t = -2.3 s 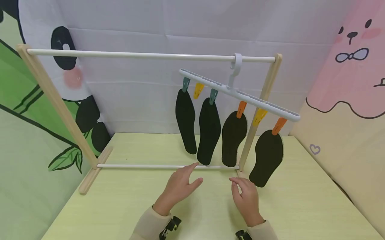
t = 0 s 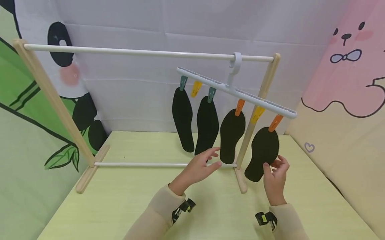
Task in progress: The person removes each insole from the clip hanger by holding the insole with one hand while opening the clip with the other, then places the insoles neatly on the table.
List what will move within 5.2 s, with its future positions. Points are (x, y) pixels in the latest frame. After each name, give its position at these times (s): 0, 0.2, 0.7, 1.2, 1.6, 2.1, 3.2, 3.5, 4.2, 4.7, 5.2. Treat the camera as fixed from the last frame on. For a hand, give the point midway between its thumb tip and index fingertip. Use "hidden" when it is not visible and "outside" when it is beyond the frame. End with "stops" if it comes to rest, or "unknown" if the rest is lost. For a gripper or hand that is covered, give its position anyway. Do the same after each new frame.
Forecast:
black insole: (263, 153) (262, 153) (254, 156) (251, 158) (250, 157) (250, 156) (250, 161) (248, 162) (250, 163) (246, 162) (236, 159)
white hanger with colorful clips: (230, 90) (230, 90) (230, 90) (230, 90) (230, 90) (230, 90) (230, 90) (228, 90) (229, 91) (218, 90) (204, 90)
left hand: (215, 155) (216, 154) (220, 152) (223, 153) (226, 158) (229, 162) (256, 128) (259, 129) (263, 125) (256, 120) (244, 115)
right hand: (267, 159) (264, 157) (254, 159) (251, 159) (250, 158) (249, 157) (249, 159) (247, 161) (248, 161) (244, 158) (234, 155)

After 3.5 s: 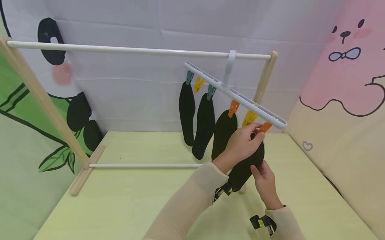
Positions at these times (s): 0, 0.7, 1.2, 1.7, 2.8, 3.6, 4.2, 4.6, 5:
black insole: (247, 163) (249, 164) (244, 163) (234, 160) (233, 161) (236, 164) (238, 164) stops
white hanger with colorful clips: (226, 89) (227, 91) (216, 90) (202, 90) (189, 90) (193, 90) (191, 89) stops
left hand: (257, 129) (262, 125) (254, 120) (243, 115) (236, 114) (239, 114) (241, 115) stops
right hand: (245, 162) (247, 161) (243, 159) (232, 155) (230, 161) (234, 162) (235, 163) stops

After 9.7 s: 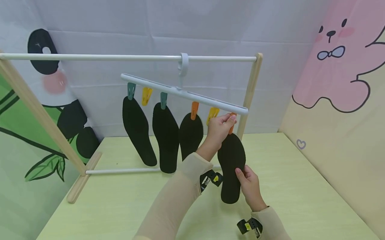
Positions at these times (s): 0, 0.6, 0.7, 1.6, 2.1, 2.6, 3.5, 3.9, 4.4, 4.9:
black insole: (231, 167) (232, 168) (232, 168) (233, 168) (236, 168) (237, 168) (240, 169) (242, 168) stops
white hanger with colorful clips: (180, 92) (178, 92) (179, 92) (175, 91) (171, 92) (171, 91) (173, 91) stops
left hand: (229, 116) (228, 115) (229, 115) (224, 115) (221, 115) (221, 115) (224, 120) (225, 117) stops
right hand: (229, 168) (230, 169) (230, 168) (231, 168) (234, 169) (235, 169) (238, 170) (240, 169) stops

